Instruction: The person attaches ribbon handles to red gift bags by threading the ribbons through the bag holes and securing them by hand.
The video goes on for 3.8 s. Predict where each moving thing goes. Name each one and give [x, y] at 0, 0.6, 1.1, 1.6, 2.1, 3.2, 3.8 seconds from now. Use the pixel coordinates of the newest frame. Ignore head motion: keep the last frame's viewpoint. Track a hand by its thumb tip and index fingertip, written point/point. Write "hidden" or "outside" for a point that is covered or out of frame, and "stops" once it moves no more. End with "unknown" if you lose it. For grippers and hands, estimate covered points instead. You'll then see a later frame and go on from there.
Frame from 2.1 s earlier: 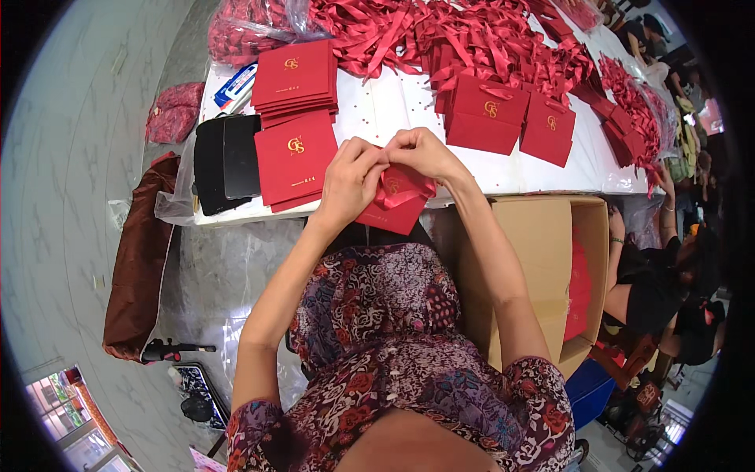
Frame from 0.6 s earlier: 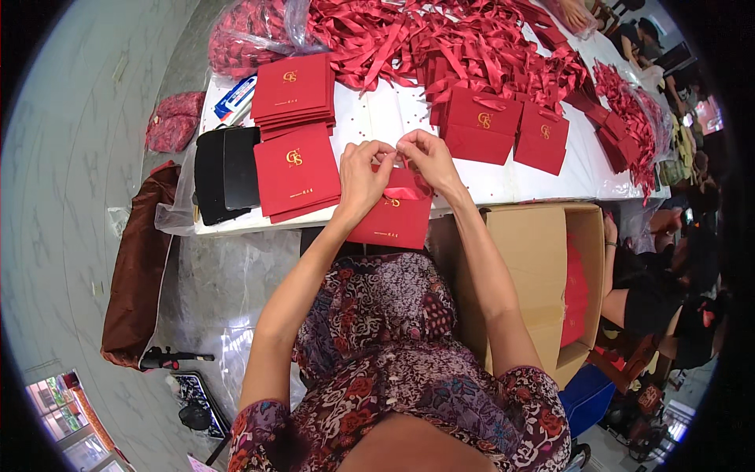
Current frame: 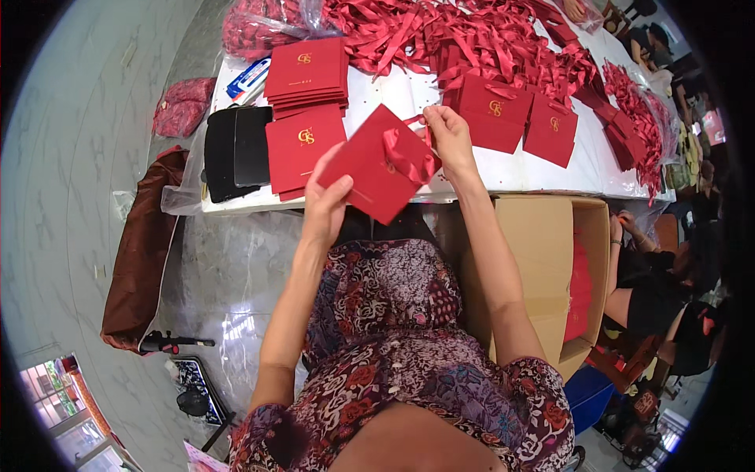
red gift bag with gold logo: [379, 164] [381, 173] [402, 144] [401, 147] [401, 147] [408, 174] [412, 189]
red satin ribbon: hidden hidden hidden [381, 74] [401, 75] [412, 148] [413, 150]
left hand: [353, 173]/[346, 148] [376, 199]/[372, 170] [415, 202]/[412, 160] [332, 312]/[303, 291] [322, 300]/[308, 287] [406, 148]/[405, 126] [406, 157]/[406, 142]
right hand: [423, 109]/[419, 115] [434, 88]/[425, 89] [408, 91]/[401, 82] [376, 82]/[373, 77] [407, 68]/[409, 63] [423, 149]/[425, 144] [417, 154]/[429, 154]

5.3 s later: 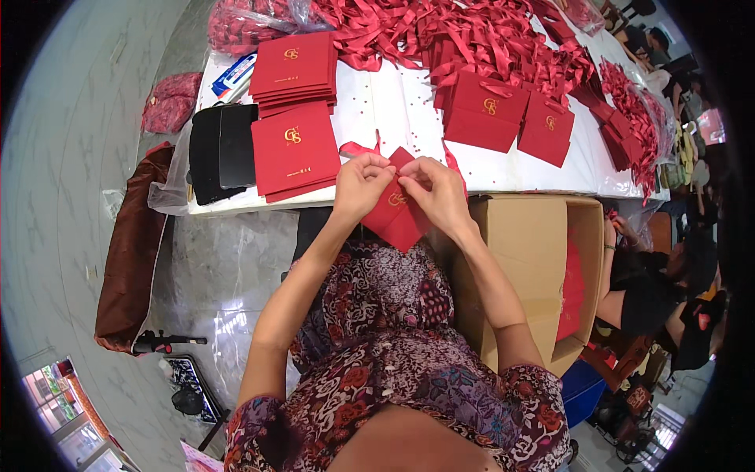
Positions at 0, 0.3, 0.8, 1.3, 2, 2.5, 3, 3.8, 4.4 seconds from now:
red gift bag with gold logo: [399, 204] [408, 199] [408, 209] [406, 198] [414, 195] [401, 161] [389, 156] stops
red satin ribbon: [446, 156] [450, 156] [449, 159] [429, 212] [437, 206] [431, 154] [423, 133] [393, 130] [390, 138]
left hand: [391, 170]/[390, 168] [405, 171]/[400, 165] [403, 180]/[405, 170] [401, 181]/[399, 174] [410, 184]/[407, 179] [399, 122]/[393, 117] [465, 182]/[470, 170] [379, 144]/[379, 143] [383, 150]/[386, 155]
right hand: [403, 180]/[408, 174] [412, 177]/[418, 174] [414, 180]/[419, 177] [419, 174]/[419, 168] [429, 133]/[425, 135] [409, 289]/[429, 263] [427, 278]/[429, 261] [418, 284]/[416, 260] [408, 207]/[409, 196]

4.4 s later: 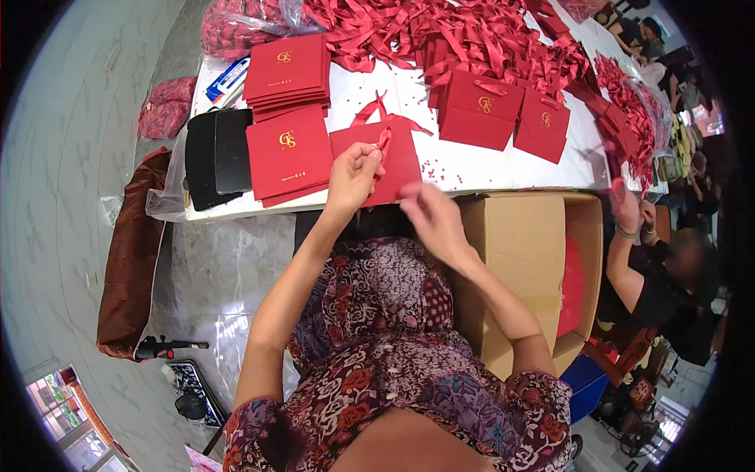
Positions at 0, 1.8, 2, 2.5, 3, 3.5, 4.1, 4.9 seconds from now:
red gift bag with gold logo: [380, 163] [404, 179] [411, 176] [406, 181] [399, 194] [399, 195] [390, 198] [393, 194]
red satin ribbon: [385, 139] [404, 141] [403, 140] [401, 142] [409, 214] [404, 202] [394, 193] [397, 194]
left hand: [378, 151]/[381, 156] [375, 158]/[375, 150] [371, 158]/[371, 150] [382, 159]/[374, 153] [386, 169]/[385, 162] [386, 170]/[383, 164] [384, 147]/[366, 146] [384, 137]/[377, 132]
right hand: [404, 207]/[405, 197] [389, 155]/[396, 153] [386, 160]/[393, 156] [388, 164]/[393, 159] [394, 159]/[394, 162] [391, 129]/[393, 137] [396, 140]/[408, 139] [394, 131]/[395, 130]

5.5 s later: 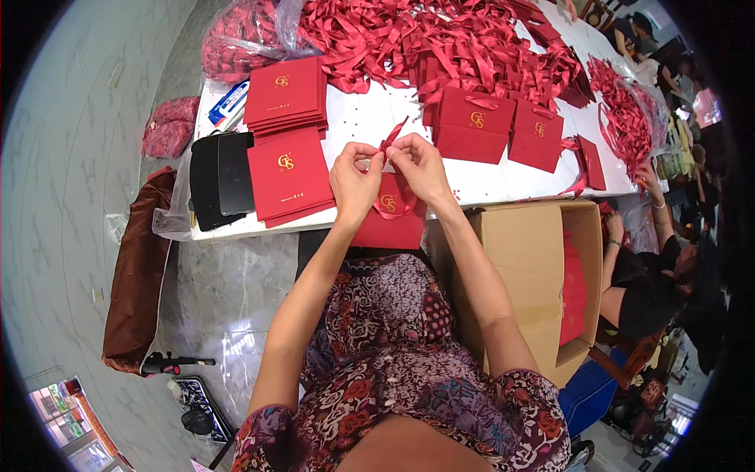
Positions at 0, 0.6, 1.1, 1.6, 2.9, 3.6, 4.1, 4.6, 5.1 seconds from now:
red gift bag with gold logo: [388, 211] [389, 210] [392, 208] [406, 184] [477, 135] stops
red satin ribbon: [393, 212] [396, 212] [397, 210] [424, 180] [487, 111] stops
red gift bag with gold logo: [289, 172] [289, 172] [289, 172] [289, 172] [289, 172] [358, 170] [384, 170] stops
left hand: [381, 153]/[373, 152] [381, 154]/[373, 154] [385, 158]/[378, 158] [406, 183]/[392, 155] [344, 185]/[325, 152] [371, 204]/[363, 170] [426, 293]/[429, 281] [437, 321]/[427, 310] [446, 330]/[433, 316]
right hand: [389, 150]/[391, 149] [399, 146]/[397, 142] [391, 147]/[388, 143] [433, 116]/[427, 118] [493, 156]/[517, 142] [443, 279]/[444, 282] [431, 327]/[427, 325] [435, 308]/[442, 302] [451, 314]/[456, 306]

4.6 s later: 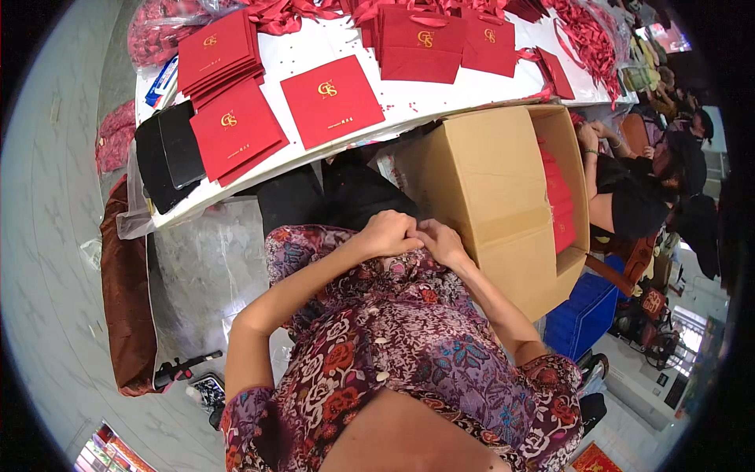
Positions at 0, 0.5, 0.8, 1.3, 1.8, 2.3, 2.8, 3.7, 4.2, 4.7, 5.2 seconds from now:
beige paper tissue: hidden hidden hidden hidden hidden hidden [447, 236] [343, 155] [421, 352] hidden hidden
left hand: [421, 248]/[409, 239] [433, 256]/[417, 245] [434, 243]/[424, 238] [437, 241]/[431, 236] [421, 216]/[424, 213] [414, 222]/[426, 219] [409, 233]/[416, 229] [334, 155]/[333, 151] [283, 233]/[286, 216] outside outside
right hand: [417, 237]/[423, 229] [435, 239]/[439, 230] [430, 237]/[426, 232] [422, 246]/[417, 246] [424, 251]/[420, 240] [429, 241]/[423, 224] [464, 232]/[460, 231] [373, 161]/[370, 136] [523, 224]/[510, 226] unknown

